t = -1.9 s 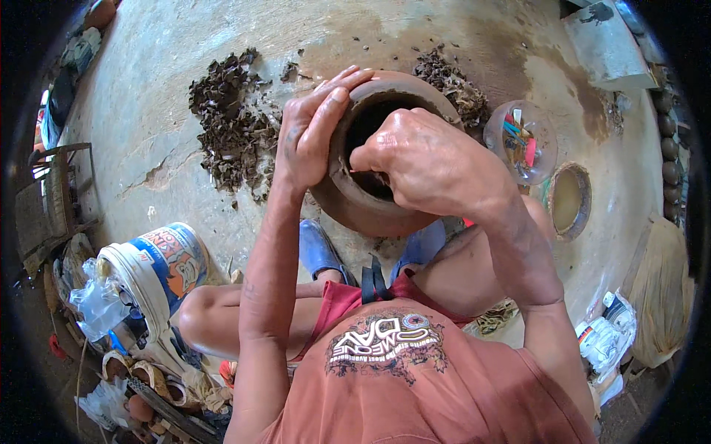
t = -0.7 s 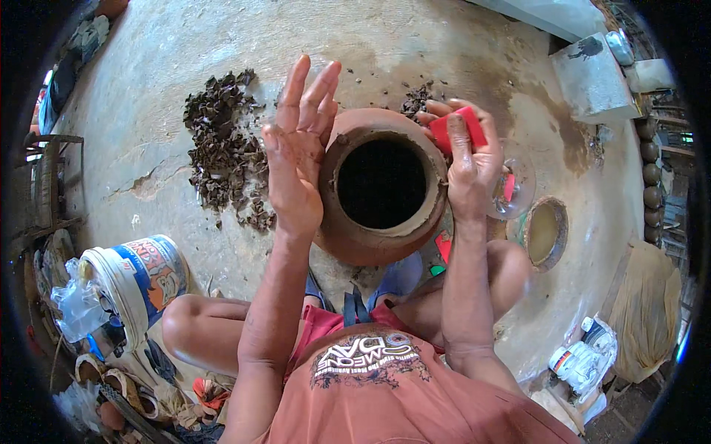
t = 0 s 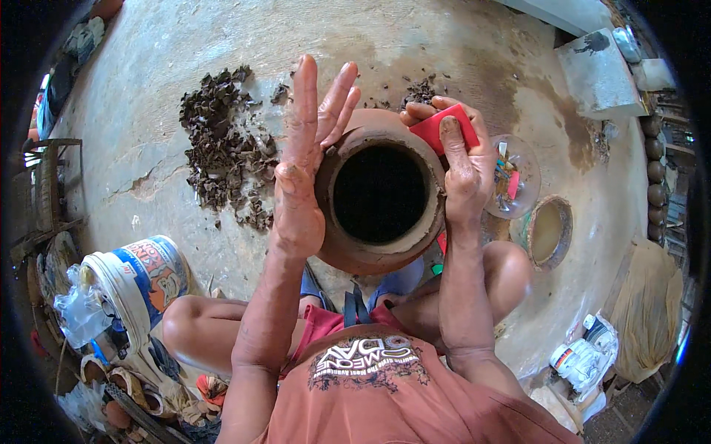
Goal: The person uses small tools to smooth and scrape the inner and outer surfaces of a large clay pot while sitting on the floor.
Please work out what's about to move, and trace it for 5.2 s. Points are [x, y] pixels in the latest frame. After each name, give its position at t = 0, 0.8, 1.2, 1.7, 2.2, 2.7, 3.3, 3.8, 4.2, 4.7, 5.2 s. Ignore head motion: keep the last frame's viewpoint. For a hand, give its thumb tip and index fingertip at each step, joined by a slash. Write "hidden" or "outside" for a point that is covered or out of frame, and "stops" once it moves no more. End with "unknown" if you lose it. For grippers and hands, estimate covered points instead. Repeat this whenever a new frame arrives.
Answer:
large clay pot: [378, 191] [367, 190] [370, 189] [368, 188] [370, 189] [367, 192] [371, 193] [368, 194] [361, 193] [370, 192] [361, 190]
red plastic scraper: [444, 131] [437, 159] [358, 156] [339, 196] [352, 230] [368, 160] [337, 197] [342, 188] [347, 180] [332, 180] [342, 223]
left hand: [253, 179]/[306, 60] [297, 212]/[285, 149] [300, 195]/[306, 147] [298, 119]/[317, 89] [406, 59]/[402, 51] [299, 130]/[315, 106] [336, 138]/[363, 122] [375, 101]/[384, 87] [320, 90]/[336, 78] [308, 167]/[324, 137] [331, 112]/[346, 95]
right hand: [450, 116]/[435, 102] [448, 149]/[448, 145] [357, 168]/[363, 165] [352, 199]/[351, 193] [365, 226]/[361, 220] [365, 171]/[375, 171] [353, 201]/[355, 197] [363, 228]/[365, 226] [370, 194]/[367, 190] [345, 188]/[350, 183] [363, 217]/[364, 211]

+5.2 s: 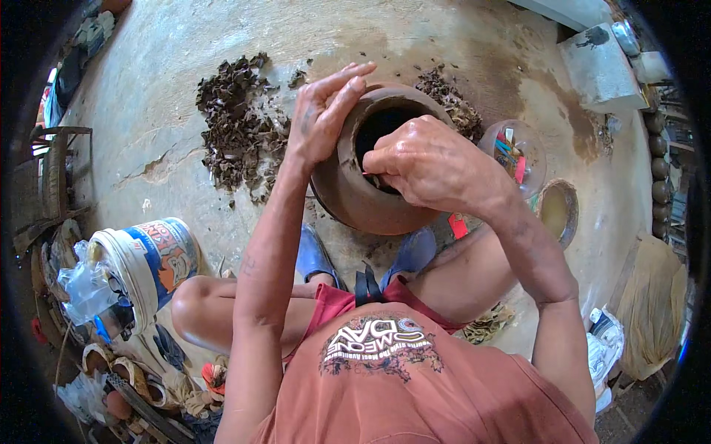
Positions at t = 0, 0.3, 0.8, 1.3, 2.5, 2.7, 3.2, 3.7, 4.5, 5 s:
red plastic scraper: [369, 174] [407, 188] [544, 117] [533, 96] [472, 239] [478, 243] stops
black flat scraper: hidden hidden hidden hidden [442, 296] [442, 296] [443, 299] [512, 242] [444, 79] [459, 97]
left hand: [360, 79]/[370, 69] [392, 57]/[392, 51] [335, 88]/[347, 72] [288, 148]/[284, 139] [278, 234]/[261, 219] [275, 248]/[260, 234] [314, 238]/[301, 226] [318, 176]/[314, 170] [311, 137]/[312, 131] [313, 133]/[315, 128]
right hand: [388, 172]/[389, 166] [427, 177]/[420, 174] [533, 115]/[539, 114] [519, 94]/[529, 97] [471, 238]/[475, 232] [475, 242]/[481, 236] [440, 310]/[452, 300] [505, 248]/[519, 226] [449, 81]/[460, 58] [463, 101]/[471, 75]

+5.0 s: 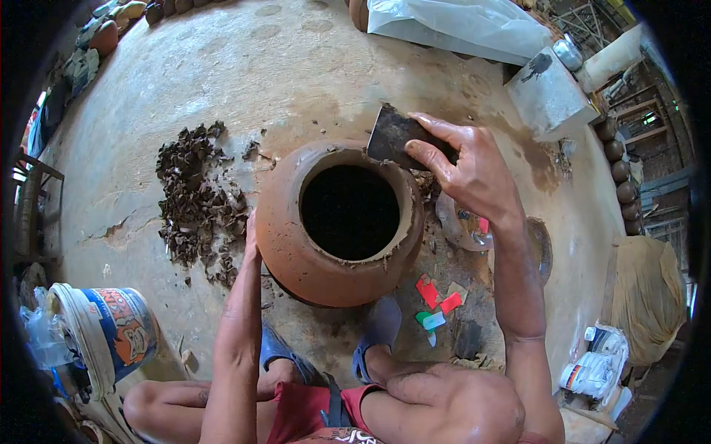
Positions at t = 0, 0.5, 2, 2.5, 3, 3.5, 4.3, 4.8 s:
black flat scraper: [402, 139] [412, 157] [419, 173] [423, 172] [418, 182] [429, 187] [424, 191] [422, 190]
left hand: [265, 208]/[268, 203] [268, 226]/[272, 219] [274, 268]/[278, 262] [300, 287]/[310, 287] [309, 291]/[319, 291] [305, 285]/[314, 283] [335, 298]/[345, 297] [275, 264]/[265, 256]
right hand: [409, 147]/[416, 119] [423, 166]/[431, 134] [427, 180]/[438, 147] [435, 180]/[441, 147] [433, 188]/[438, 152] [439, 197]/[448, 162] [430, 199]/[439, 165] [433, 200]/[443, 164]

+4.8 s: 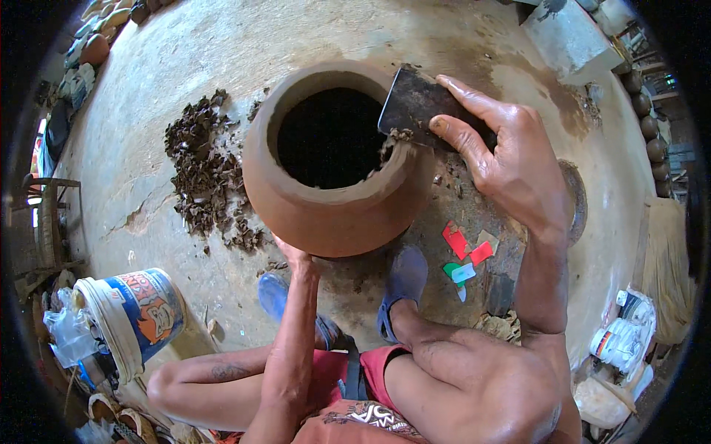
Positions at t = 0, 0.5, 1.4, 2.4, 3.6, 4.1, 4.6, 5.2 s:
large clay pot: [339, 160] [330, 168] [349, 161] [329, 173] [313, 173] [339, 161] stops
black flat scraper: [420, 108] [412, 91] [453, 273] hidden [440, 273] stops
black pottery turntable: [342, 216] [334, 218] [349, 199] [345, 202] [341, 197] [345, 200] [344, 193] [344, 193]
left hand: [292, 221]/[283, 214] [295, 218]/[278, 212] [326, 242]/[333, 245] [314, 235]/[313, 237] [299, 222]/[294, 221] [319, 237]/[305, 237] [273, 225]/[266, 222] [259, 234]/[248, 228]
right hand: [439, 123]/[448, 84] [446, 111]/[452, 74] [460, 278]/[467, 268] [347, 206]/[464, 71] [338, 172]/[408, 78] [382, 248]/[469, 120] [450, 306]/[458, 296] [481, 260]/[490, 253]

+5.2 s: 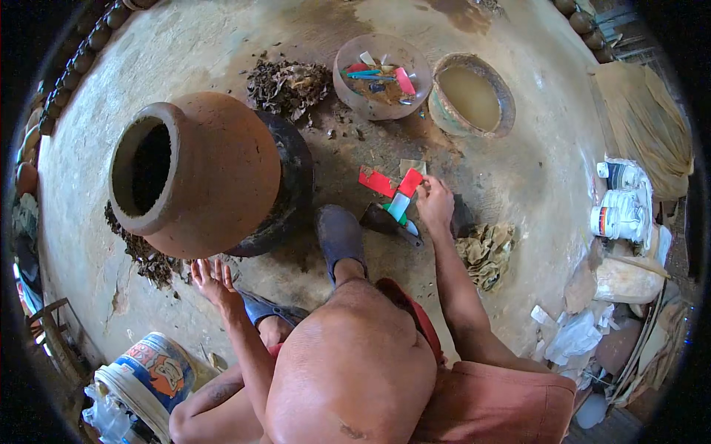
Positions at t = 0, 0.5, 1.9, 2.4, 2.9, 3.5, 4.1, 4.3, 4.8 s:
red plastic scraper: [410, 182] [417, 173] [115, 167] [104, 186] [100, 195] [99, 218] [224, 22] [119, 125] [111, 158]
left hand: [199, 262]/[192, 261] [204, 255]/[197, 257] [181, 212]/[140, 209] [154, 215]/[134, 199] [114, 212]/[124, 179] [110, 191]/[118, 165] [132, 202]/[129, 182] [137, 206]/[126, 188] [150, 205]/[137, 192]
right hand: [414, 189]/[422, 178] [422, 171]/[427, 162] [141, 154]/[139, 144] [138, 168]/[134, 166] [142, 174]/[135, 176] [158, 179]/[150, 192] [239, 25]/[259, 14] [145, 95]/[160, 84] [138, 144]/[147, 136]

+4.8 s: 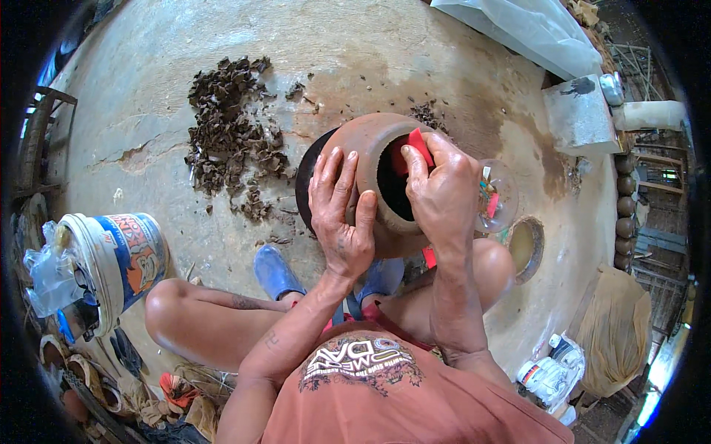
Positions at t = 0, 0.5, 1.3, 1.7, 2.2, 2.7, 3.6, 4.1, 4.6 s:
red plastic scraper: [413, 151] [393, 155] [374, 168] [373, 186] [384, 200] [393, 169] [378, 198] [375, 206] [388, 221]
left hand: [373, 192]/[352, 156] [369, 186]/[353, 149] [362, 158]/[360, 126] [363, 116]/[366, 101] [407, 77]/[401, 66] [343, 118]/[332, 98] [368, 145]/[366, 120] [407, 87]/[400, 72] [457, 95]/[440, 77]
right hand: [410, 147]/[418, 149] [391, 162]/[391, 152] [384, 183]/[380, 168] [389, 196]/[380, 183] [404, 203]/[395, 197] [409, 182]/[403, 174] [401, 204]/[392, 198] [402, 209]/[392, 204] [411, 216]/[402, 210]

